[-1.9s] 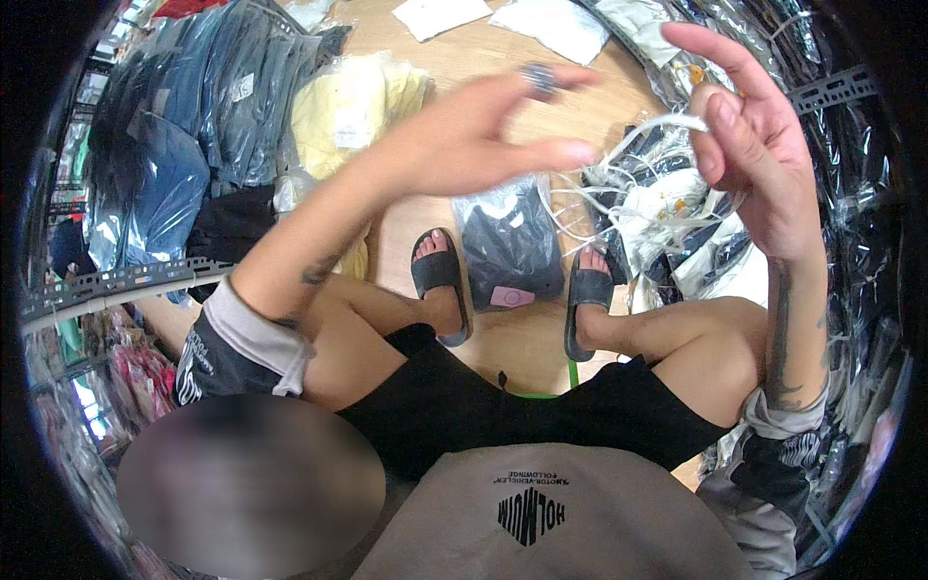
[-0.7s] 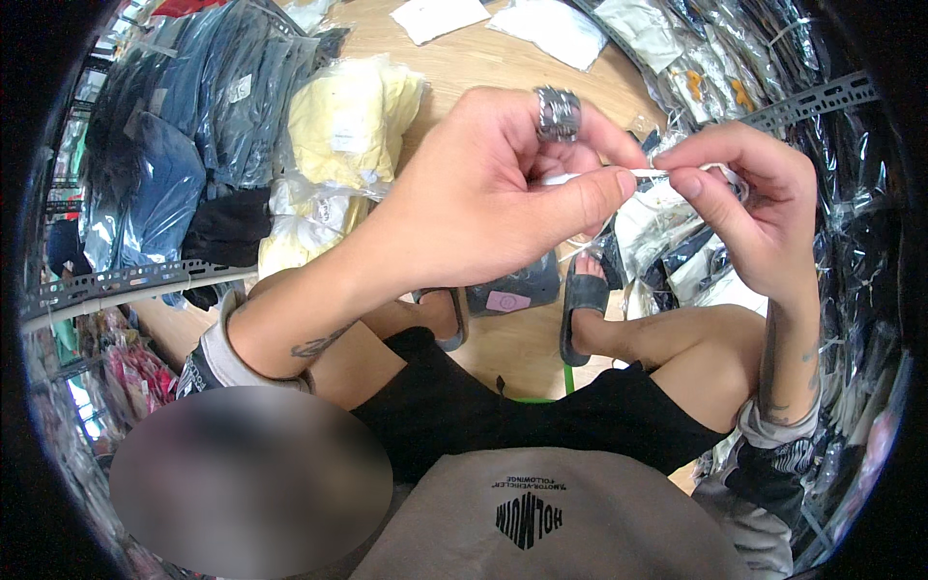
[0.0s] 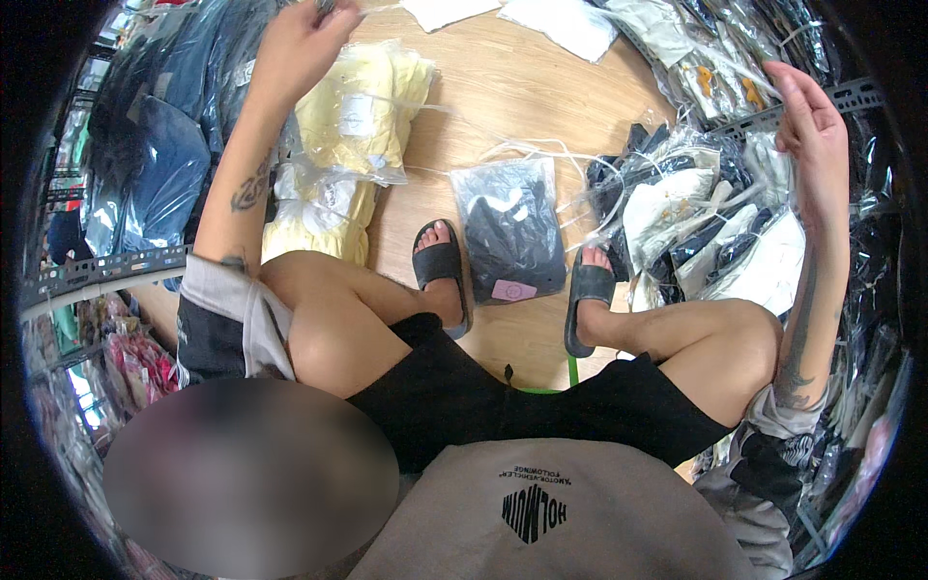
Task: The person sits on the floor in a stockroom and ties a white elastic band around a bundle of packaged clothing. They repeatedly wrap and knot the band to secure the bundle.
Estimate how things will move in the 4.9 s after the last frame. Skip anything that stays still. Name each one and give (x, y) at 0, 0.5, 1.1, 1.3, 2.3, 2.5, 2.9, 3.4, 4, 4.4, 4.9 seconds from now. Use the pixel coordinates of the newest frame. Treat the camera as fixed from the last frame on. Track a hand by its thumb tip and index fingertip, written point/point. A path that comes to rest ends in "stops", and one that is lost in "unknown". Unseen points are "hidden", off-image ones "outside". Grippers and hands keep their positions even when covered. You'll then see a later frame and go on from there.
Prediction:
long white elastic band: (652, 36) (567, 68) (637, 106) (609, 113) (693, 158) (673, 153) (623, 203) (612, 213) (618, 217) (611, 201) (613, 209)
left hand: (356, 15)/(350, 20) (287, 98)/(276, 87) (587, 93)/(577, 106) (535, 85)/(522, 100) (658, 161)/(667, 125) (648, 169)/(652, 135) (622, 152)/(619, 137) (602, 147)/(603, 142) (616, 139)/(606, 165) (608, 112)/(617, 145) (605, 177)/(606, 173)
right hand: (786, 82)/(768, 74) (751, 149)/(727, 111) (688, 163)/(665, 111) (692, 158)/(677, 151) (715, 151)/(691, 113) (683, 167)/(673, 134) (656, 161)/(658, 145) (636, 167)/(642, 161) (642, 138)/(630, 147) (635, 134)/(625, 141) (629, 178)/(632, 174)

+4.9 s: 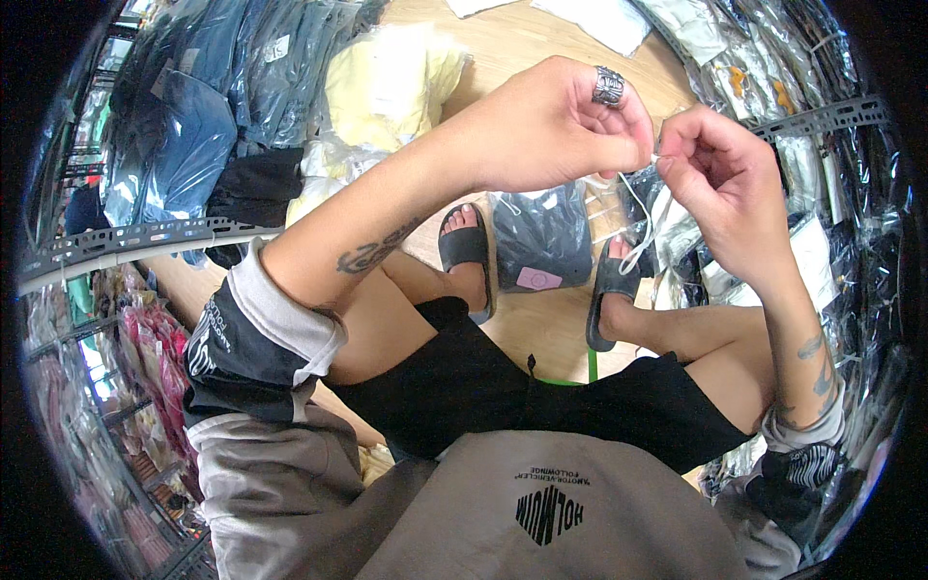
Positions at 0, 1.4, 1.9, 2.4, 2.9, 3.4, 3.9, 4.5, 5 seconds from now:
long white elastic band: (647, 196) (654, 127) (650, 171) (639, 166) (625, 171) (638, 179) (629, 83) (595, 48) (598, 39)
left hand: (640, 162)/(640, 158) (657, 109)/(656, 129) (656, 101)/(654, 127) (629, 109)/(631, 130) (635, 108)/(631, 113) (642, 129)/(645, 91) (546, 24)/(539, 30) (474, 38)/(491, 27) outside
right hand: (664, 165)/(667, 161) (674, 128)/(672, 110) (669, 114)/(672, 113) (656, 144)/(651, 161) (658, 143)/(650, 120) (667, 134)/(659, 107) (691, 116)/(671, 139) (736, 94)/(703, 98) (775, 89)/(770, 79)

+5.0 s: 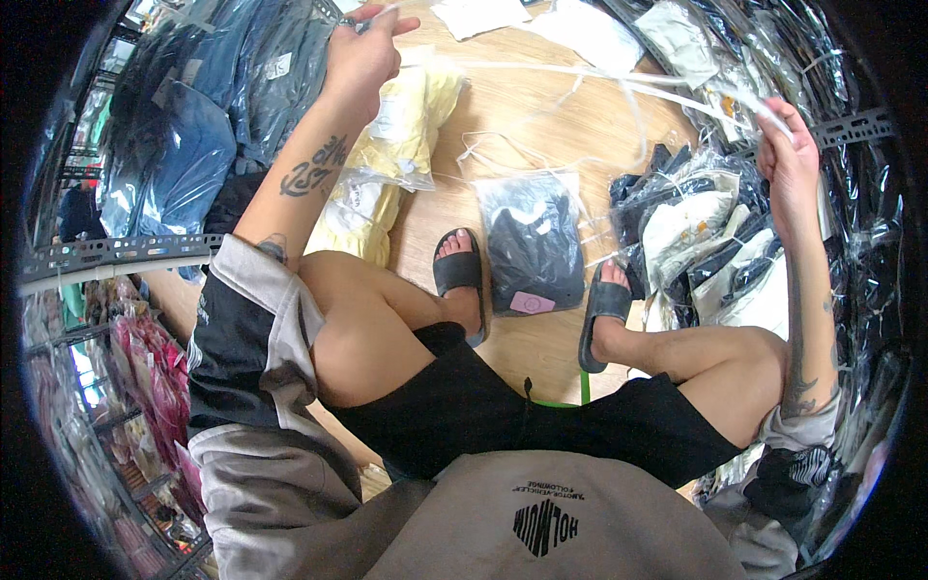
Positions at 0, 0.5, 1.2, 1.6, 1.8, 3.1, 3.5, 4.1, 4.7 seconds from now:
long white elastic band: (594, 72) (538, 81) (579, 199) (611, 126) (606, 129) (585, 83) (545, 81) (473, 95) (584, 209)
left hand: (391, 17)/(398, 18) (505, 29)/(500, 32) (677, 133)/(661, 106) (497, 87)/(501, 68) (461, 50)/(454, 46) (278, 34)/(272, 54) (272, 46)/(283, 50) (241, 71)/(262, 73) (637, 64)/(609, 113)
right hand: (764, 116)/(760, 105) (733, 224)/(743, 185) (616, 172)/(596, 168) (788, 132)/(781, 144) (766, 142)/(774, 161) (854, 155)/(870, 165) unknown

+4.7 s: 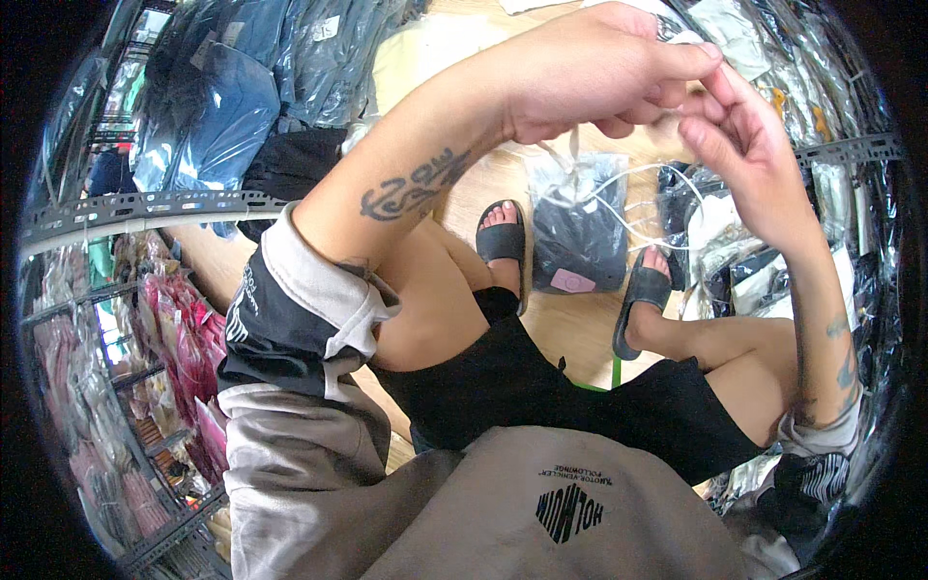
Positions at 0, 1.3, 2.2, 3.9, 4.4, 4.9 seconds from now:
long white elastic band: (648, 181) (672, 70) (643, 18) (603, 60) (630, 127) (602, 108)
left hand: (707, 42)/(680, 86) (600, 35)/(631, 53) outside (374, 2)/outside (288, 40)/(254, 40) (270, 43)/(238, 49)
right hand: (692, 124)/(677, 57) (702, 177)/(706, 86) (811, 84)/(785, 108) unknown

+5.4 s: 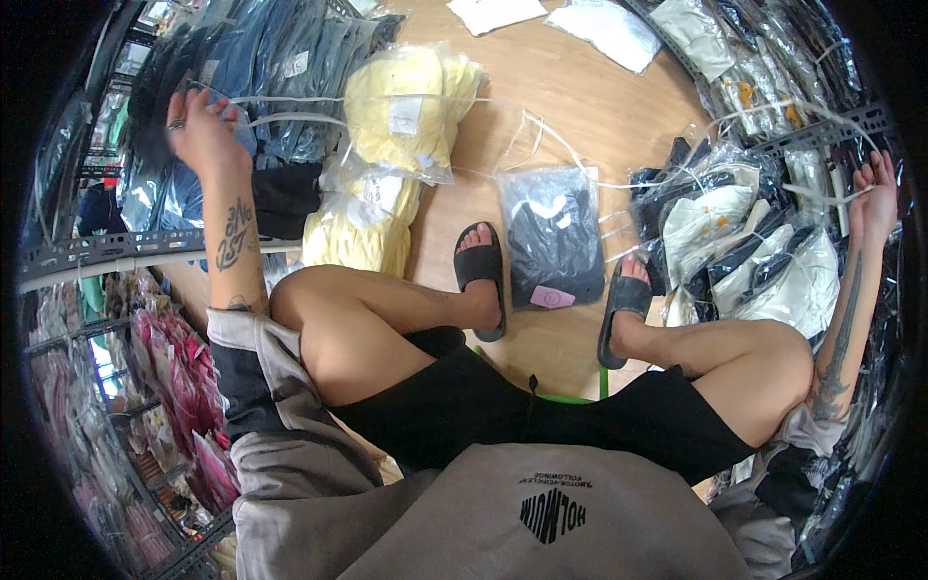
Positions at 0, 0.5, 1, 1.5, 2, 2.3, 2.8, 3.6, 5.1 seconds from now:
long white elastic band: (536, 123) (497, 135) (527, 293) (494, 62) (610, 183) (601, 68) (542, 74) (561, 48) (550, 82)
left hand: (205, 93)/(182, 95) (86, 140)/(142, 15) (584, 166)/(586, 258) (167, 148)/(162, 145) (550, 80)/(573, 81) (488, 18)/(495, 26) (287, 83)/(287, 87) (258, 96)/(245, 94) (210, 106)/(211, 107)
right hand: (879, 160)/(878, 145) (718, 197)/(725, 162) (549, 228)/(536, 153) (735, 96)/(737, 122) (671, 165)/(664, 167) (704, 150)/(687, 166) (777, 149)/(770, 170) (823, 130)/(815, 138) (807, 187)/(805, 215)

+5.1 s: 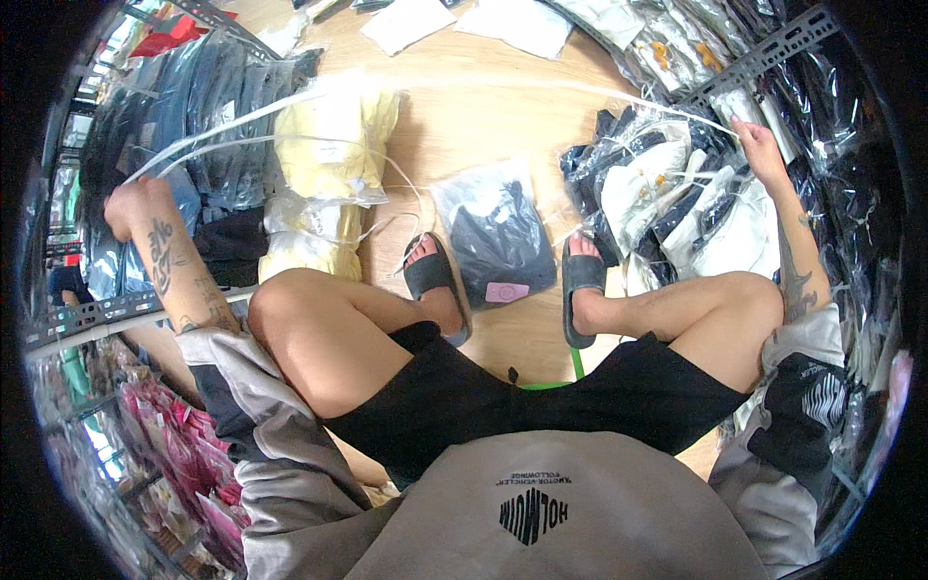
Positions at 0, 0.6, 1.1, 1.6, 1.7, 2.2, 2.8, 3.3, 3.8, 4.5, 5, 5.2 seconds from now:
long white elastic band: (435, 83) (405, 101) (494, 79) (510, 66) (524, 12) (573, 49) (602, 66) (545, 150) (546, 151) (568, 125) (532, 86) (548, 101)
left hand: (142, 179)/(143, 180) (102, 194)/(114, 188) (465, 97)/(492, 107) (474, 66)/(471, 109) (421, 38)/(437, 69) (450, 55)/(461, 90) (469, 85)/(476, 120) (444, 75)/(455, 109) (527, 108)/(553, 144) (519, 134)/(558, 140) (515, 92)/(554, 111) (528, 126)/(559, 129)
right hand: (732, 117)/(737, 145) (748, 123)/(754, 147) (542, 114)/(520, 126) (548, 65)/(545, 104) outside/(625, 16) (737, 48)/(748, 47) (747, 57)/(730, 59) (617, 409)/(540, 358) (574, 115)/(572, 139) (655, 31)/(643, 37) (578, 48)/(561, 50) (602, 8)/(577, 19)

